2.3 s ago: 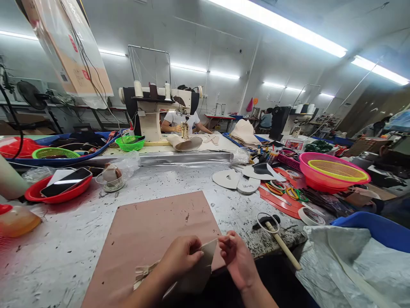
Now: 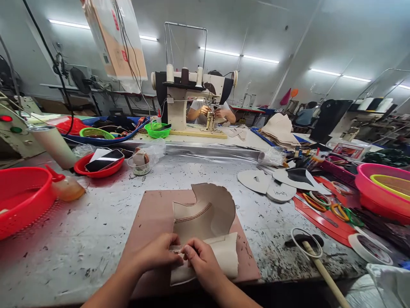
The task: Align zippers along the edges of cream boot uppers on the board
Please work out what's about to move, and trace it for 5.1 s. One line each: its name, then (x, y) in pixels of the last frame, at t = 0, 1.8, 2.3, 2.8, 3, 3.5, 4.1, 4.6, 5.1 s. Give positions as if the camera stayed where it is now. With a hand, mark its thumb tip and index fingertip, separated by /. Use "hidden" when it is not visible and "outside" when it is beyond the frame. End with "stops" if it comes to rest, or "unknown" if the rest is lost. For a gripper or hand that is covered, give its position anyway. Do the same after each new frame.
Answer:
cream boot upper with zipper: (206, 231) (213, 250) (215, 248) (213, 244) (209, 240) (206, 238) (208, 235) (208, 232) (207, 231)
left hand: (180, 254)/(176, 250) (180, 293)/(179, 269) (188, 298)/(183, 254) (199, 302)/(197, 255) (198, 305)/(198, 256) (216, 295)/(214, 251) (225, 290)/(221, 250) (236, 289)/(230, 242) (237, 287)/(230, 247)
right hand: (183, 248)/(182, 256) (185, 245)/(190, 245) unknown

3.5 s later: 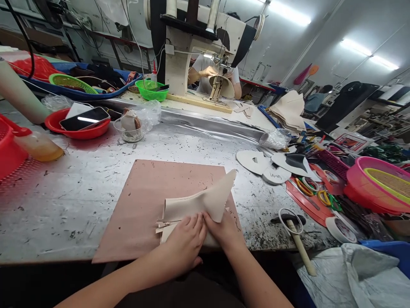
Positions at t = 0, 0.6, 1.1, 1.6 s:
left hand: (201, 261)/(203, 224) (210, 258)/(209, 224) (221, 257)/(219, 217) (222, 256)/(219, 221)
right hand: (205, 211)/(207, 203) (219, 206)/(218, 197) (224, 207)/(220, 200) (226, 206)/(223, 200)

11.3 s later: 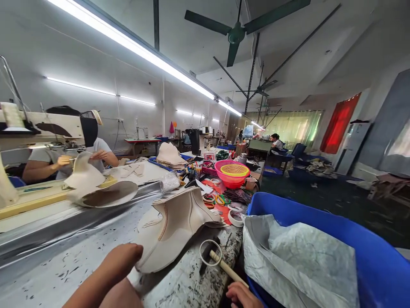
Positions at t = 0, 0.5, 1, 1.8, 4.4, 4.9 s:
open cream boot upper: (176, 227) (176, 227) (176, 227) (182, 218) stops
left hand: (133, 260)/(135, 267) (117, 299)/(137, 271) (137, 266)/(151, 264) unknown

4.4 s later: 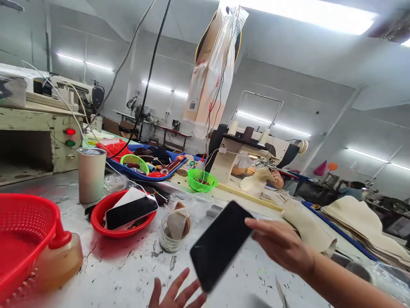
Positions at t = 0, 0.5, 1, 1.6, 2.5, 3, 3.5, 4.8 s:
black smartphone in clear case: (221, 245) outside outside outside outside outside stops
right hand: (255, 234)/(240, 225) outside outside/(216, 272) outside/(184, 299) (241, 283)/(218, 251) (251, 270)/(235, 235) (252, 278)/(236, 242) (252, 286)/(235, 249)

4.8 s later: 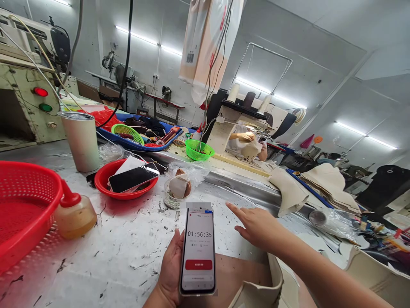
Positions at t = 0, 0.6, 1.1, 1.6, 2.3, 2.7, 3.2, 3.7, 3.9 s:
right hand: (240, 226)/(227, 204) (239, 230)/(227, 208) (238, 232)/(226, 210) (237, 233)/(226, 212) (238, 233)/(227, 214) (238, 239)/(227, 221) (240, 245)/(227, 230) (244, 278)/(243, 283) (245, 283)/(234, 272)

